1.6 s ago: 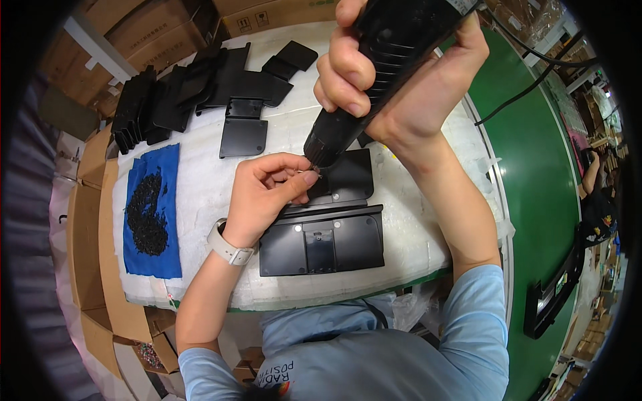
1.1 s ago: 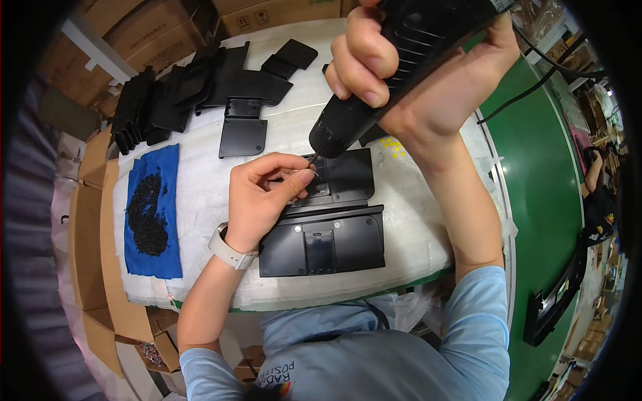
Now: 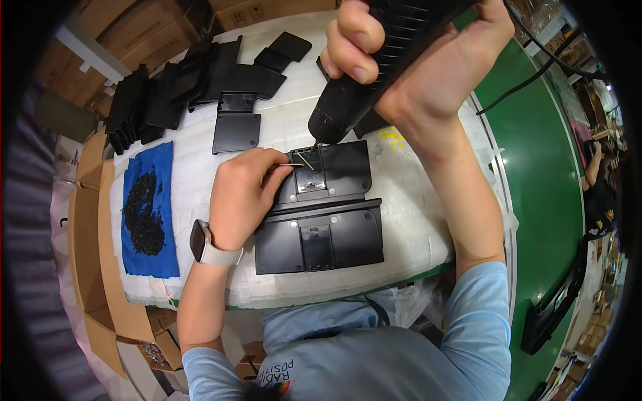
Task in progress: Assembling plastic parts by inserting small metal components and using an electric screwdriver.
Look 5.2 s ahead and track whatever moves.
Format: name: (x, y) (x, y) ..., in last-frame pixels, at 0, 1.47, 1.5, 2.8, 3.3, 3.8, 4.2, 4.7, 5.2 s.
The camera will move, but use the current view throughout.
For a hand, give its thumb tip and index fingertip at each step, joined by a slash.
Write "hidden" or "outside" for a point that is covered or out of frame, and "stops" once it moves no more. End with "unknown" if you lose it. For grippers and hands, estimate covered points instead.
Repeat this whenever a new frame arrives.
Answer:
black electric screwdriver: (386, 50) (343, 61) (342, 61) (353, 54) (410, 37) (446, 33) (439, 40) (422, 51) (411, 54)
small metal spring: (293, 164) (309, 152) (309, 152) (319, 162) stops
left hand: (284, 165)/(282, 158) (305, 159)/(293, 166) (305, 159)/(293, 166) (283, 150)/(268, 157) (142, 205)/(137, 208) (148, 202)/(141, 209) (141, 194)/(137, 200) (286, 171)/(288, 173) (296, 183)/(289, 176)
right hand: outside outside/(286, 20) outside/(286, 19) outside/(287, 19) outside unknown

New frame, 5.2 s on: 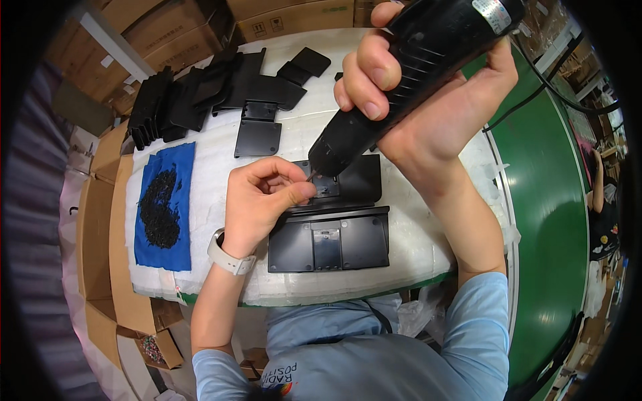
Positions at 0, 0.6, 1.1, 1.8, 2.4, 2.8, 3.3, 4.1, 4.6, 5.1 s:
black electric screwdriver: (413, 72) (444, 58) (461, 56) (462, 47) (363, 130) (387, 178) (344, 276) (362, 264) (359, 265) (372, 262)
notched black plastic plate: (259, 130) (264, 120) (228, 100) (216, 121) stops
small metal spring: hidden hidden hidden hidden (299, 230) (317, 259) stops
left hand: (310, 186)/(304, 180) (285, 142)/(251, 120) (242, 123)/(212, 110) (286, 108)/(281, 107) (285, 234)/(288, 229) (308, 254)/(315, 247) (314, 251)/(319, 249) stops
right hand: (504, 34)/(378, 17) (514, 30)/outside (536, 33)/outside (534, 22)/outside outside/(301, 37) (489, 62)/(308, 146) (425, 326)/(329, 253) (445, 291)/(357, 240) (441, 300)/(351, 252) (474, 304)/(366, 235)

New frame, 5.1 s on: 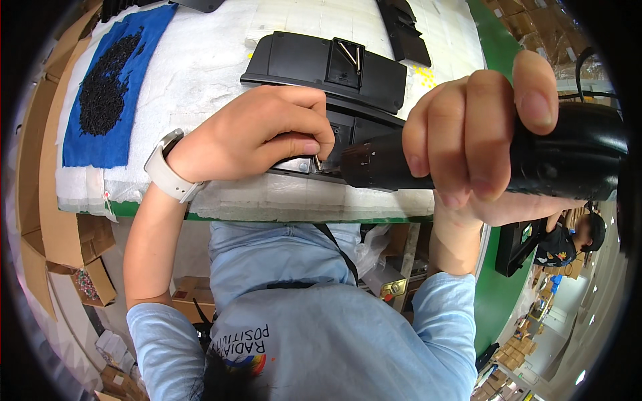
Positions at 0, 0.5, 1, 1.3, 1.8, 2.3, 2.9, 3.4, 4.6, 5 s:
black electric screwdriver: (497, 153) (496, 156) (509, 167) (508, 191) (532, 110) (533, 105) (530, 109) (520, 106) (509, 105) (509, 104)
small metal spring: (317, 163) (319, 163) (322, 164) (323, 164) (311, 145) stops
left hand: (313, 151)/(318, 147) (316, 150)/(316, 148) (322, 147)/(323, 147) (322, 148)/(322, 145) (111, 73)/(107, 72) (102, 80)/(100, 80) (346, 48)/(332, 74) (344, 58)/(341, 84) (350, 99)/(355, 95) (348, 108)/(348, 104)
right hand: (605, 218)/(550, 108) (619, 246)/(557, 104) (585, 273)/(469, 118) unknown

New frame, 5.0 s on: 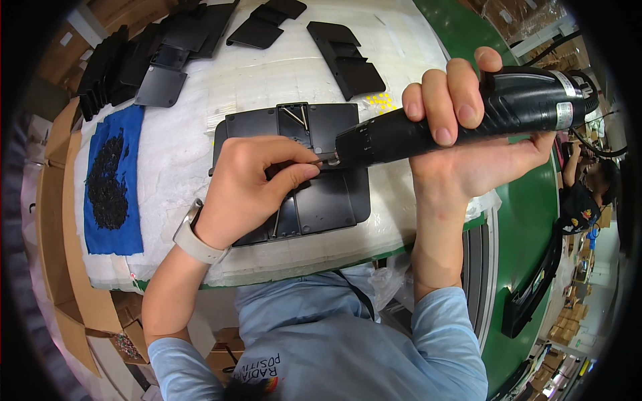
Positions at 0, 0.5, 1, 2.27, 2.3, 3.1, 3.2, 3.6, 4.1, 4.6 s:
black electric screwdriver: (466, 115) (537, 141) (544, 142) (405, 159) (404, 159) (388, 185) (411, 171) (440, 86) (425, 99) (425, 99)
black plastic tray assembly: (289, 127) (289, 127) (289, 127) (289, 127) (289, 127) (289, 127) (289, 127) (289, 127) (285, 116) (280, 86)
black plastic tray assembly: (299, 204) (299, 204) (299, 204) (299, 204) (299, 204) (299, 204) (299, 204) (296, 185) (304, 182) (295, 182)
small metal spring: (304, 117) (304, 117) (304, 117) (304, 117) (304, 117) (304, 117) (304, 117) (304, 117) (306, 103) hidden
small metal spring: (277, 224) (277, 224) (277, 224) (277, 224) (277, 224) (277, 224) (277, 224) (277, 224) (295, 204) hidden
small metal spring: hidden hidden hidden (304, 210) (304, 210) (298, 205) (298, 204) (295, 201) (309, 201) hidden
left hand: (306, 169)/(307, 162) (360, 29)/(364, 30) (358, 28)/(359, 22) (301, 202)/(295, 201) (301, 202)/(295, 201) (299, 209)/(299, 204) (299, 210)/(299, 202) (261, 216)/(241, 159) (272, 221)/(253, 161) (263, 226)/(254, 179)
right hand: (557, 122)/(499, 54) (585, 138)/(571, 111) (580, 152)/(550, 122) (590, 177)/(362, 86) (587, 179)/(359, 89) (576, 235)/(286, 197) (569, 230)/(303, 218) (449, 51)/(423, 56) (319, 139)/(304, 78) (322, 99)/(313, 79)

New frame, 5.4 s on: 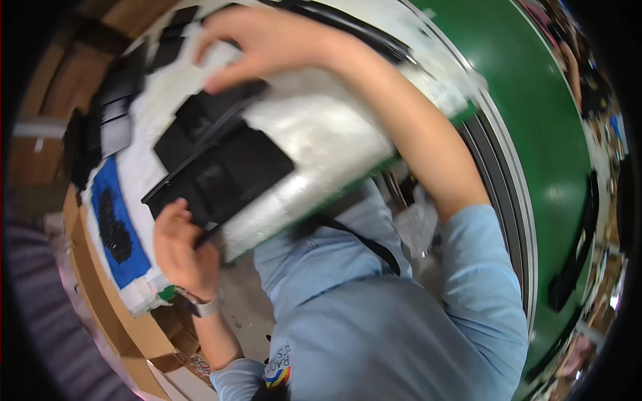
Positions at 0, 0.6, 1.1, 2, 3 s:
clear plastic bag of metal springs: hidden (418, 218) (426, 209) (448, 180) (475, 259)
left hand: (189, 231)/(189, 214) (216, 223)/(219, 223) (353, 242)/(364, 238) (423, 176)/(425, 154) (474, 190)/(460, 192)
right hand: (206, 91)/(199, 59) (410, 228)/(426, 209) (396, 148)/(399, 136) (437, 205)/(439, 204) (407, 356)/(426, 340)

